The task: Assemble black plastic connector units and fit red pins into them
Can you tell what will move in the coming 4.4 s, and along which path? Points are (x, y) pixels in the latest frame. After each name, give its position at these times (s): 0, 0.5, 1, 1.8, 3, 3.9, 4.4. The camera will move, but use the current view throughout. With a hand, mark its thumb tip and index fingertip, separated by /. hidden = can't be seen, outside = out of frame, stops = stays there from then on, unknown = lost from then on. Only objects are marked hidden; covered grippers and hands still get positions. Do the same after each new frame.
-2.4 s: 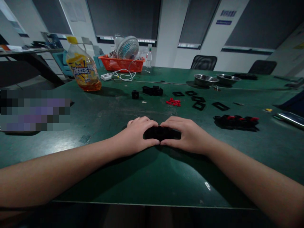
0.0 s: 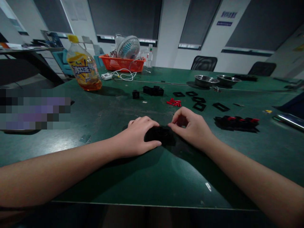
right hand: (170, 124)/(175, 124) (175, 128)/(173, 128) (174, 129)/(173, 125) (166, 142)/(160, 131) (164, 142)/(160, 132) stops

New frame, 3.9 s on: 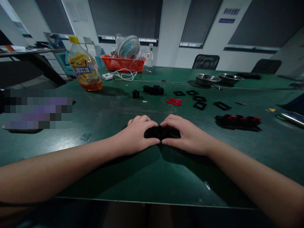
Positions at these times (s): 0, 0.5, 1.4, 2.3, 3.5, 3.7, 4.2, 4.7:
small red pin: hidden hidden hidden (177, 103) (167, 120) (167, 122) (167, 123) (165, 120)
right hand: (162, 140)/(160, 132) (162, 141)/(160, 131) (166, 138)/(161, 130) (181, 101)/(175, 102) (170, 122)/(162, 117) (170, 123)/(161, 118) (169, 125)/(160, 121) (166, 124)/(159, 118)

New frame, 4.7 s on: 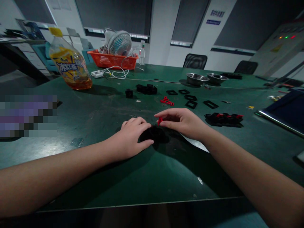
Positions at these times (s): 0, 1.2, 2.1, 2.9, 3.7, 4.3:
small red pin: (160, 120) (156, 126) stops
right hand: (161, 124)/(154, 118) (157, 131)/(149, 124) stops

